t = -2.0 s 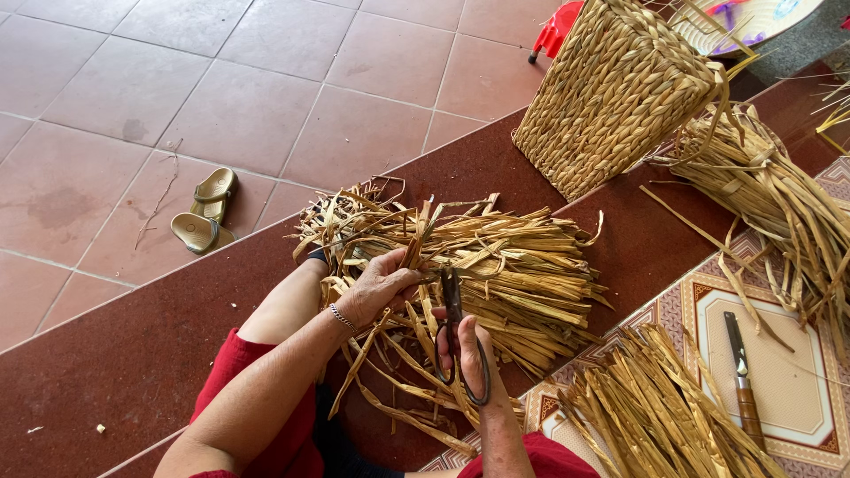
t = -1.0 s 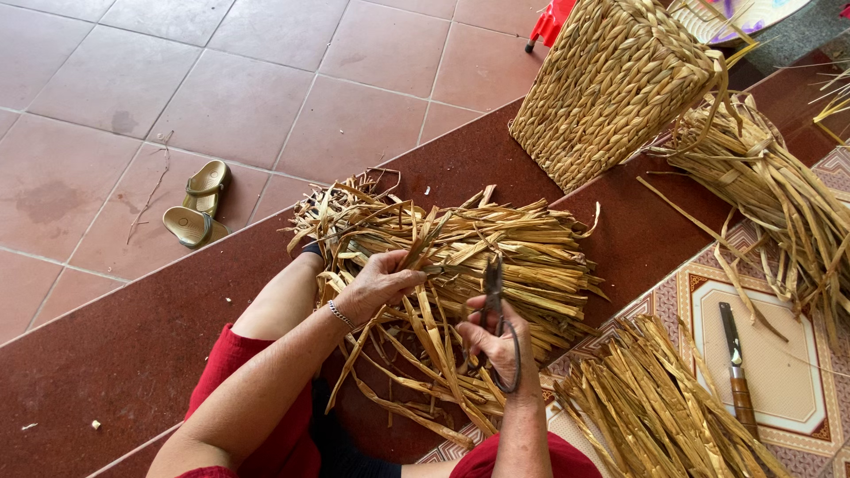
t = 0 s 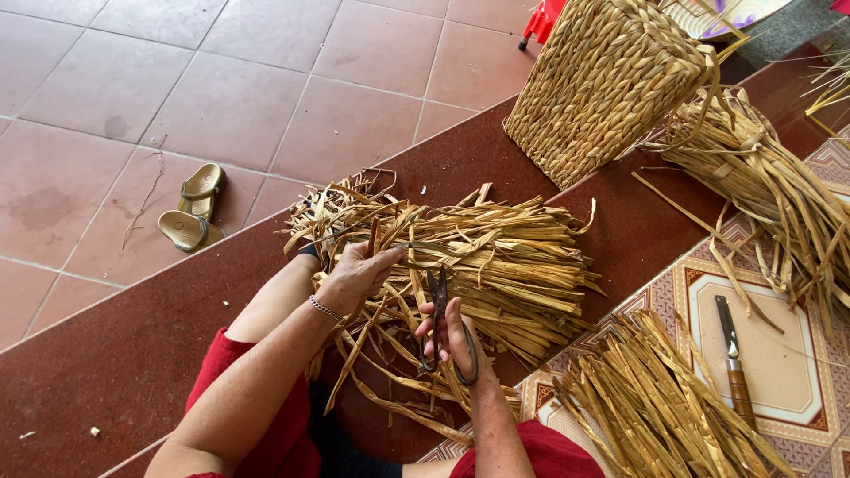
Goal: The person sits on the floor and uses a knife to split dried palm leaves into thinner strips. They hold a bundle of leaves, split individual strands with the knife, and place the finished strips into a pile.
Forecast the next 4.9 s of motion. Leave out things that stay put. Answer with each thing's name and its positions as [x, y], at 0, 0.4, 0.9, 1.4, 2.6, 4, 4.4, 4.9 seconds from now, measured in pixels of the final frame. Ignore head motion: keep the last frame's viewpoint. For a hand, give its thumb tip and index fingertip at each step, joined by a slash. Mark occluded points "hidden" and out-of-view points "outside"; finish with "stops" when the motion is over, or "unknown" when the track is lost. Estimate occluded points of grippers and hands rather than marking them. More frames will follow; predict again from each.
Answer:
black metal scissors: [441, 319] [448, 316] [442, 319] [439, 324] [440, 328] [475, 320] [456, 310] [451, 312]
bunch of dried leaf strips: [373, 252] [379, 251] [378, 248] [382, 252] [388, 253] [372, 246] [355, 251] [347, 273]
left hand: [399, 250]/[399, 261] [402, 254]/[402, 261] [401, 250]/[402, 258] [406, 258]/[408, 263] [408, 262]/[411, 258] [394, 253]/[399, 255] [373, 260]/[379, 258] [367, 293]/[377, 285]
right hand: [462, 301]/[423, 309] [471, 296]/[430, 317] [466, 302]/[417, 311] [462, 302]/[417, 314] [470, 307]/[415, 318] [496, 299]/[452, 304] [473, 292]/[435, 298] [457, 289]/[430, 300]

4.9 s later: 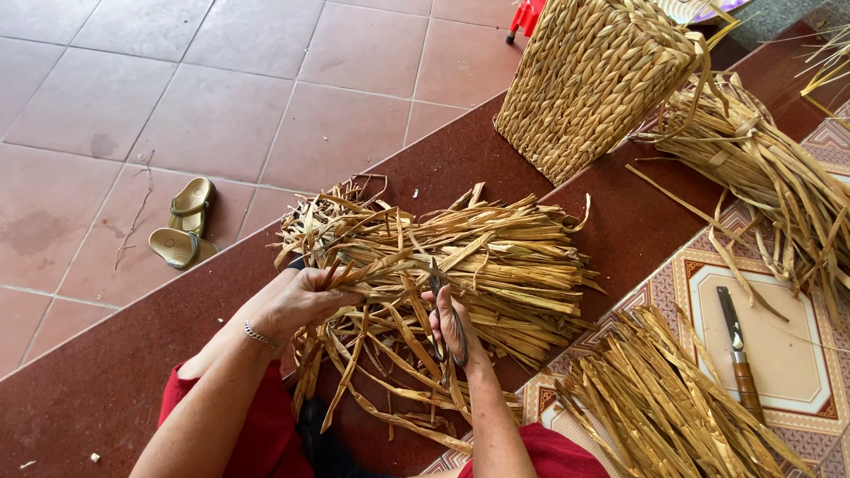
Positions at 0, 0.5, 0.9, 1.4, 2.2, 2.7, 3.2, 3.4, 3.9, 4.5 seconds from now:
black metal scissors: [442, 312] [439, 313] [443, 311] [508, 309] [510, 312] [511, 314] [511, 314] [511, 314] [511, 314] [503, 304]
bunch of dried leaf strips: [335, 279] [308, 265] [293, 252] [300, 238] [576, 362] outside outside hidden hidden hidden
left hand: [355, 299]/[365, 289] [326, 279]/[334, 277] [316, 262]/[317, 267] [322, 252]/[325, 236] [548, 425]/[567, 335] [463, 369]/[477, 350] [410, 344]/[421, 334] [395, 329]/[404, 322] [416, 343]/[427, 334] [394, 375]/[398, 368]
right hand: [447, 288]/[422, 300] [446, 298]/[421, 306] [456, 297]/[431, 314] [497, 317]/[526, 298] [508, 372]/[527, 330] outside outside outside outside [497, 326]/[513, 312]

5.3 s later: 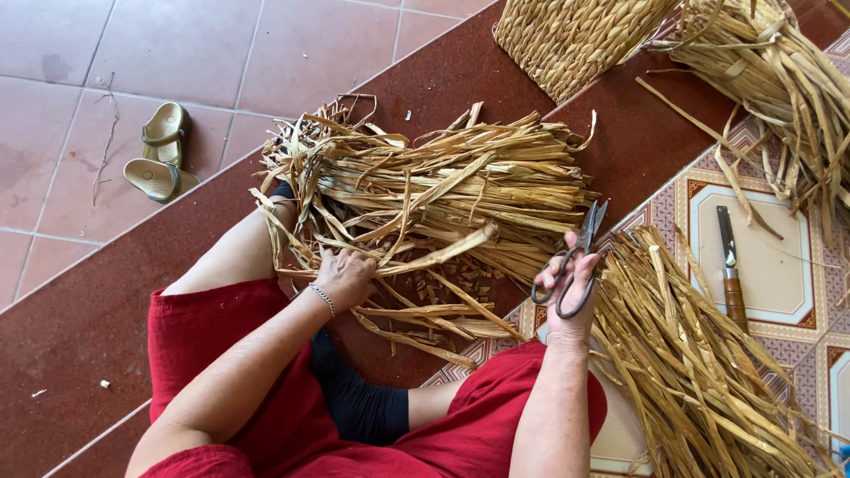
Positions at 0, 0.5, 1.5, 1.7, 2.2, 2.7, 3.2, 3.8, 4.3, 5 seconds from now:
black metal scissors: [576, 256] [557, 266] [466, 288] [464, 293] [500, 280] [483, 279] [470, 291] [469, 292] [526, 269] [590, 278]
bunch of wide dried leaf strips: [372, 268] [467, 247] [428, 251] [429, 250] [382, 207] [399, 193] [427, 246] [429, 244] [432, 245] [484, 318]
left hand: [377, 287]/[368, 277] [487, 267]/[479, 245] [447, 247]/[449, 256] [445, 246]/[449, 252] [403, 206]/[402, 201] [415, 192]/[419, 193] [451, 241]/[452, 258] [450, 241]/[452, 255] [456, 238]/[448, 252] [488, 319]/[494, 313]
right hand: [598, 258]/[566, 237] [565, 255]/[543, 242] [466, 276]/[449, 266] [461, 278]/[449, 273] [500, 261]/[484, 262] [483, 262]/[466, 258] [463, 271]/[456, 257] [472, 271]/[450, 260] [546, 251]/[506, 250] [608, 265]/[569, 250]

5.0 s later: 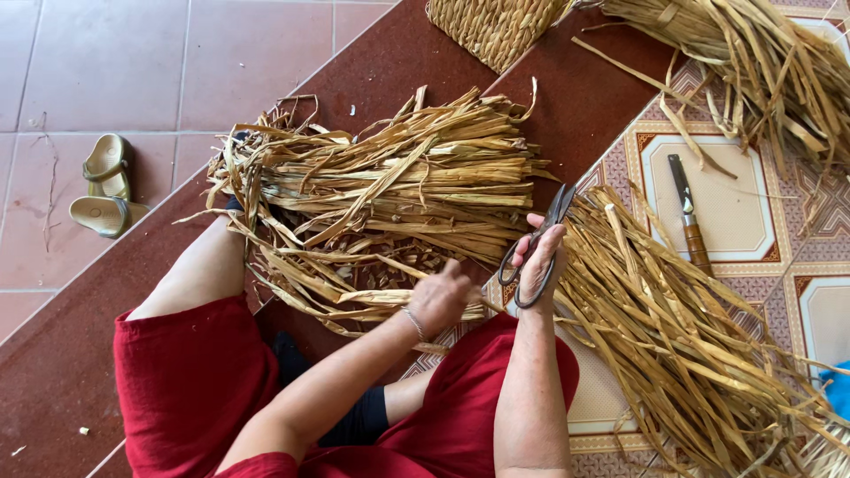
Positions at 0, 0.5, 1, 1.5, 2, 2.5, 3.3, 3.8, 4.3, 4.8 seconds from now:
black metal scissors: [541, 243] [450, 272] [441, 275] [429, 283] [430, 279] [504, 251] [517, 244] [491, 252] [434, 275] [427, 281]
bunch of wide dried leaf strips: [458, 299] [392, 238] [389, 242] [386, 239] [389, 241] [399, 241] [447, 320] [409, 240] [384, 232] [384, 237]
left hand: [463, 299]/[469, 292] [409, 243]/[413, 242] [408, 248]/[412, 241] [405, 241]/[407, 243] [408, 243]/[410, 250] [408, 241]/[410, 234] [446, 346]/[440, 323] [427, 249]/[430, 240] [401, 236]/[399, 234] [401, 237]/[406, 239]
right hand: [563, 228]/[529, 219] [451, 260]/[427, 247] [428, 260]/[426, 248] [418, 268]/[414, 250] [424, 270]/[416, 252] [520, 234]/[484, 236] [537, 228]/[500, 225] [504, 233]/[474, 228] [427, 261]/[415, 243] [417, 268]/[411, 252]

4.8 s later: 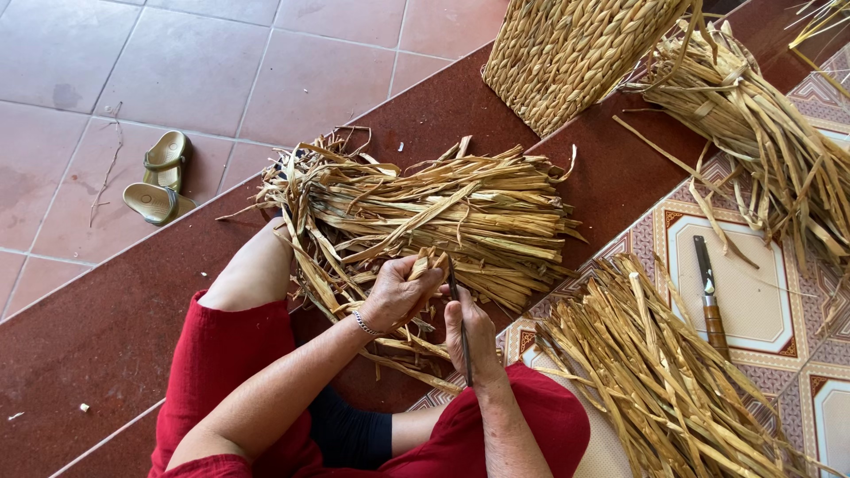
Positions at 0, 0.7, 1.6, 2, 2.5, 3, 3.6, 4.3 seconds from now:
black metal scissors: [460, 316] [463, 300] [556, 296] [482, 309] [484, 310] [504, 301] [482, 307] [467, 315]
bunch of wide dried leaf strips: [422, 268] [425, 275] [449, 329] [427, 265] [432, 270] [445, 286] [432, 267] [430, 264]
left hand: [439, 271]/[443, 273] [440, 280]/[443, 289] [452, 331]/[445, 331] [442, 274]/[445, 272] [449, 285]/[452, 279] [461, 304]/[459, 283] [454, 275]/[450, 279] [453, 272]/[445, 280]
right hand: [454, 302]/[445, 286] [466, 295]/[451, 289] [580, 286]/[539, 278] [485, 296]/[461, 285] [477, 295]/[468, 280] [473, 299]/[489, 275] [474, 299]/[464, 283] [465, 306]/[453, 289]

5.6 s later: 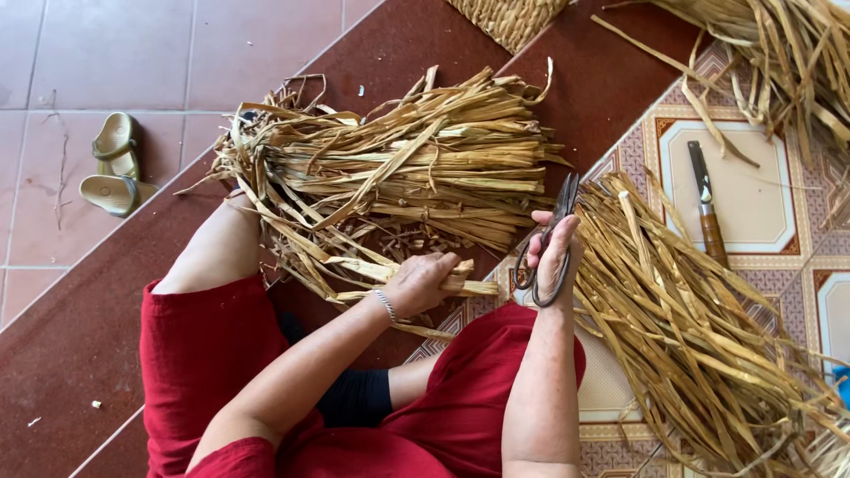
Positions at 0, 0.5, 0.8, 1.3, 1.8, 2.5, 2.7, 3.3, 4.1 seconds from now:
black metal scissors: [552, 236] [541, 240] [500, 239] [502, 239] [494, 240] [517, 227] [503, 192] [409, 221] [417, 280]
bunch of wide dried leaf strips: [454, 276] [440, 252] [424, 229] [414, 221] [422, 227] [255, 193] [242, 194] [314, 198] [379, 229]
short dried leaf piece: hidden hidden hidden hidden hidden [468, 236] [450, 201] hidden hidden
left hand: [454, 285]/[455, 267] [457, 270]/[450, 264] [442, 247]/[438, 246] [428, 227]/[417, 215] [440, 241]/[443, 233] [266, 166]/[272, 173] [258, 178]/[260, 165] [339, 202]/[343, 200] [401, 236]/[401, 238]
right hand: [575, 218]/[534, 218] [563, 222]/[523, 219] [463, 236]/[476, 218] [467, 242]/[477, 215] [456, 250]/[466, 215] [486, 227]/[497, 216] [471, 191]/[475, 184] [412, 206]/[389, 205] [411, 267]/[404, 259]

